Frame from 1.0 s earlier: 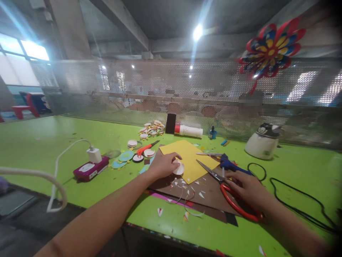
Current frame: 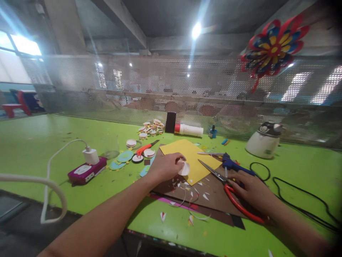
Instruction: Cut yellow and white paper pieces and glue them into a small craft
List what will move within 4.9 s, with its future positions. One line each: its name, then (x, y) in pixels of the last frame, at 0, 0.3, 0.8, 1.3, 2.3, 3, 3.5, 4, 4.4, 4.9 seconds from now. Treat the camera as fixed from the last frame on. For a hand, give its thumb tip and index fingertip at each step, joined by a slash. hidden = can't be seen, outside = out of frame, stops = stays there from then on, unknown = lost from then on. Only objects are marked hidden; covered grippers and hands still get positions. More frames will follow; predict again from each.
white paper disc: (184, 168) (182, 167) (166, 158) (158, 157) (160, 160) stops
left hand: (182, 163)/(185, 162) (179, 161)/(183, 159) (168, 152)/(167, 151) (159, 152)/(157, 148) (150, 136)/(152, 136) (160, 141)/(157, 146) (166, 141)/(165, 144) (169, 144)/(167, 149) (167, 142)/(165, 148) (164, 141)/(163, 148)
right hand: (228, 180)/(226, 181) (228, 180)/(226, 181) (229, 181)/(227, 181) (229, 180)/(227, 180) (230, 180)/(227, 181) (237, 170)/(236, 177) (244, 167)/(244, 179) (243, 168)/(241, 175) stops

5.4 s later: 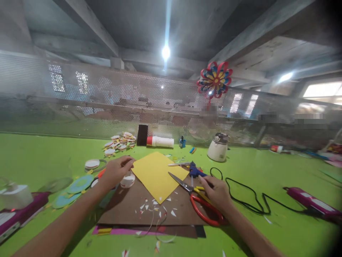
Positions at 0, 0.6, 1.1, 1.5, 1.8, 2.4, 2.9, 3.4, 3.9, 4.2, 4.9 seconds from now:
pale green paper strip: hidden hidden hidden hidden hidden hidden (172, 150) (165, 156) (150, 172) (150, 172) (155, 182)
left hand: (134, 162)/(135, 163) (119, 156)/(120, 147) (123, 157)/(124, 154) (126, 157)/(127, 155) (128, 158)/(129, 156) (129, 159)/(131, 157) (133, 162)/(135, 162) (144, 164)/(145, 170) (148, 172)/(147, 179) (148, 174)/(148, 180) (152, 180)/(150, 191)
right hand: (200, 177)/(200, 186) (197, 181)/(197, 189) (197, 182)/(197, 191) (180, 158)/(180, 155) (169, 155)/(169, 153) (168, 156)/(169, 154) (174, 151)/(174, 149) (170, 161)/(170, 164) (153, 185)/(153, 188) (163, 176)/(162, 180) (159, 187)/(161, 195)

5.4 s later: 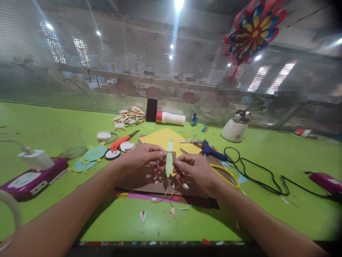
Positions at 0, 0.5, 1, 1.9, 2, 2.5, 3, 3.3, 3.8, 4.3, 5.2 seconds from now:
large scissors with red and yellow handles: (207, 169) (207, 169) (207, 169) (207, 169) (207, 169) (207, 169) (207, 169) (207, 169) (213, 169) (215, 169) (216, 169)
pale green paper strip: (169, 158) (169, 160) (169, 161) (156, 170) stops
left hand: (167, 154)/(168, 161) (168, 157)/(166, 163) (168, 156)/(166, 164) (139, 126)/(138, 129) (138, 126)/(138, 128) (150, 139)/(148, 144) (149, 143)/(151, 142) (144, 139)/(144, 138) (151, 137)/(150, 134) unknown
right hand: (174, 162)/(177, 169) (172, 164)/(175, 172) (173, 164)/(174, 169) (163, 159)/(163, 161) (166, 159)/(166, 161) (208, 161)/(211, 168) (222, 182)/(212, 175) (218, 183)/(207, 166) (220, 183)/(209, 167) (222, 184)/(209, 169) (223, 185)/(209, 169)

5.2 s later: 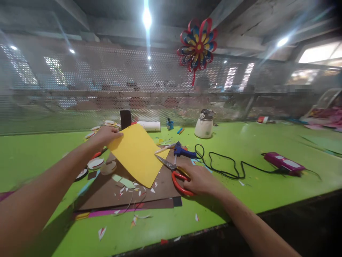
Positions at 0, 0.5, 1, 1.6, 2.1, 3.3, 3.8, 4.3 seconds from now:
yellow paper sheet: hidden (115, 157) (115, 155) (120, 157) (131, 157) (181, 153) (157, 144) (129, 144)
large scissors with red and yellow handles: (175, 168) (173, 173) (173, 176) (175, 175) (191, 167) hidden (193, 144) (188, 195)
right hand: (187, 182)/(177, 170) (189, 183)/(177, 170) (190, 186)/(177, 174) (187, 185)/(177, 175) (187, 172)/(181, 165) unknown

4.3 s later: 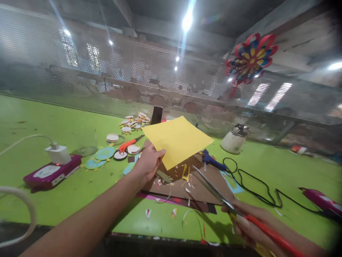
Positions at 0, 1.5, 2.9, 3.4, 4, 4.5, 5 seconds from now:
yellow paper sheet: (177, 141) (184, 168) (187, 173) stops
large scissors with red and yellow handles: (231, 207) (230, 188) stops
left hand: (168, 150)/(168, 141) (193, 173)/(185, 166) (166, 190)/(170, 190) (173, 194)/(170, 197) (170, 183)/(163, 188) stops
right hand: (235, 219)/(229, 216) (205, 198)/(195, 185) (218, 192)/(212, 193) (212, 201)/(209, 201) (209, 191)/(216, 203) (209, 193)/(212, 201) (209, 194)/(209, 197)

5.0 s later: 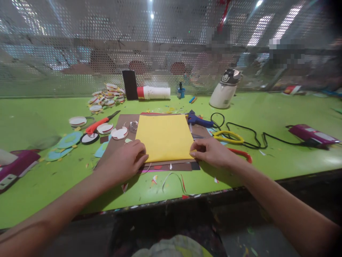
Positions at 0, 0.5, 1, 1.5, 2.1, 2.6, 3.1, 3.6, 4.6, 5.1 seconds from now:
left hand: (147, 155)/(142, 159) (147, 157)/(143, 160) (157, 167)/(166, 160) (167, 176)/(168, 164) (158, 172)/(168, 164) (165, 171)/(170, 156) (167, 155)/(165, 158) (166, 157)/(161, 161) (166, 160)/(165, 158) (168, 159)/(163, 165)
right hand: (192, 153)/(193, 156) (192, 154)/(195, 158) (194, 154)/(195, 158) (193, 151)/(195, 158) (194, 153)/(196, 159) (189, 154)/(194, 161) stops

